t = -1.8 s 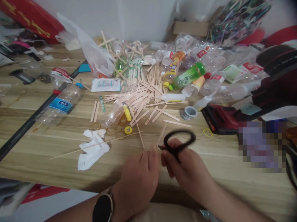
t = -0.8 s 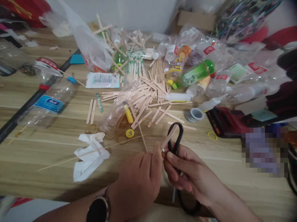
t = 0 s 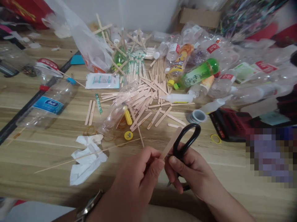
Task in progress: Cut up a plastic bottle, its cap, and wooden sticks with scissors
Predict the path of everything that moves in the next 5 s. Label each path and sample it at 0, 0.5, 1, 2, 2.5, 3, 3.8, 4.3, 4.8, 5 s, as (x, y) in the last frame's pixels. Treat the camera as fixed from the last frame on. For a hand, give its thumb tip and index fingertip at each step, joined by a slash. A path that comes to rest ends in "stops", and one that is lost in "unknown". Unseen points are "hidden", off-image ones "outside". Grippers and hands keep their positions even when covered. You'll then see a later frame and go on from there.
black scissors: (180, 155) (194, 156) (184, 176) (200, 165) (177, 188) (185, 167) (200, 158) (197, 164) (193, 167) (191, 186)
flat wooden popsicle stick: (164, 154) (156, 145) (162, 149) (171, 159) (166, 157) (160, 155) (155, 137) (164, 150) (165, 152) (166, 153)
left hand: (162, 158)/(164, 172) (157, 151)/(152, 164) (165, 156)/(156, 169) (174, 160)/(166, 184) unknown
right hand: (167, 154)/(166, 161) (172, 156)/(172, 166) (178, 162)/(166, 155) (181, 169)/(176, 176) (173, 174)/(160, 176) (170, 162)/(165, 169) (175, 158)/(173, 170) (179, 157)/(173, 165) (179, 160)/(170, 160) (183, 166)/(171, 160)

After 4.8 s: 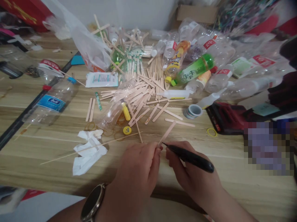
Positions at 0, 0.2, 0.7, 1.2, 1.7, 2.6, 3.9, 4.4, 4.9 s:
black scissors: (186, 155) (182, 170) (181, 169) (181, 170) (182, 171) (179, 159) (178, 150) (186, 150) (179, 164)
flat wooden popsicle stick: (161, 142) (161, 143) (163, 144) (163, 146) (164, 147) (163, 140) (162, 145) stops
left hand: (157, 150)/(161, 158) (157, 150)/(162, 157) (160, 153)/(164, 157) (159, 152)/(162, 156) (158, 158)/(163, 153) (157, 152)/(160, 143) (155, 157)/(161, 146) (153, 157)/(161, 148) (153, 155)/(161, 149)
right hand: (173, 149)/(165, 150) (176, 153)/(165, 149) (178, 154)/(167, 150) (178, 154)/(168, 150) (175, 154)/(166, 155) (162, 145)/(172, 163) (164, 145)/(168, 160) (168, 148)/(165, 154) (171, 150)/(166, 156)

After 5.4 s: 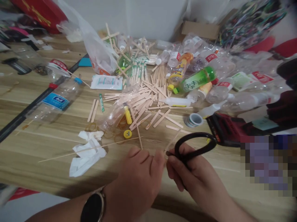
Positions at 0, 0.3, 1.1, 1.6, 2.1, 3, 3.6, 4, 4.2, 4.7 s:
black scissors: (186, 154) (202, 171) (181, 186) (186, 163) (171, 178) (177, 150) (191, 147) stops
flat wooden popsicle stick: (166, 150) (166, 159) (163, 154) (165, 158) (158, 156) (157, 158) (169, 143) (169, 137) (171, 134) (167, 141)
bamboo skewer with popsicle stick crosspiece: (91, 149) (91, 149) (91, 149) (91, 149) (91, 149) (91, 149) (95, 149) (92, 150) (94, 151) (108, 171)
left hand: (159, 162)/(163, 157) (166, 156)/(161, 183) (160, 160)/(162, 176) (159, 172)/(162, 157) (160, 162)/(161, 174) (154, 158)/(148, 179) (135, 141)/(135, 153) (129, 141)/(130, 141) (128, 141)/(131, 142) (146, 151)/(154, 147)
right hand: (170, 154)/(170, 168) (173, 167)/(169, 167) (180, 167)/(166, 162) (167, 161)/(170, 178) (173, 168)/(160, 160) (182, 157)/(175, 141) (179, 144)/(174, 141) (177, 138)/(175, 138) (176, 139)/(173, 140) (170, 149)/(169, 154)

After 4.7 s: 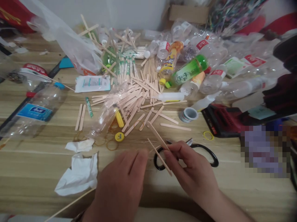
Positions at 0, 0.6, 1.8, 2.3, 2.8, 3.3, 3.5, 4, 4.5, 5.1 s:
flat wooden popsicle stick: (162, 142) (158, 144) (168, 166) (171, 176) (262, 148) (166, 135) (178, 128) stops
bamboo skewer with popsicle stick crosspiece: (100, 185) (98, 187) (113, 177) (109, 174) (59, 186) (90, 178) (91, 174) (89, 189) (120, 200) (110, 195)
white glue bottle with yellow label: (204, 103) (204, 103) (204, 103) (204, 103) (204, 103) (204, 103) (204, 103) (204, 103) (214, 124) (196, 137)
left hand: (138, 160)/(147, 152) (136, 159)/(146, 152) (142, 165)/(152, 170) (143, 168)/(154, 168) (112, 160)/(123, 156) (129, 162)/(138, 159) (132, 161)/(140, 153) (137, 166)/(135, 180) (151, 169)/(144, 172) (146, 162)/(145, 164)
right hand: (165, 151)/(164, 157) (165, 156)/(160, 157) (173, 155)/(157, 156) (176, 156)/(164, 162) (230, 149)/(224, 163) (177, 136)/(169, 130) (203, 122)/(203, 113) (196, 109)/(198, 108) (201, 129)/(206, 121) (197, 147)/(189, 127)

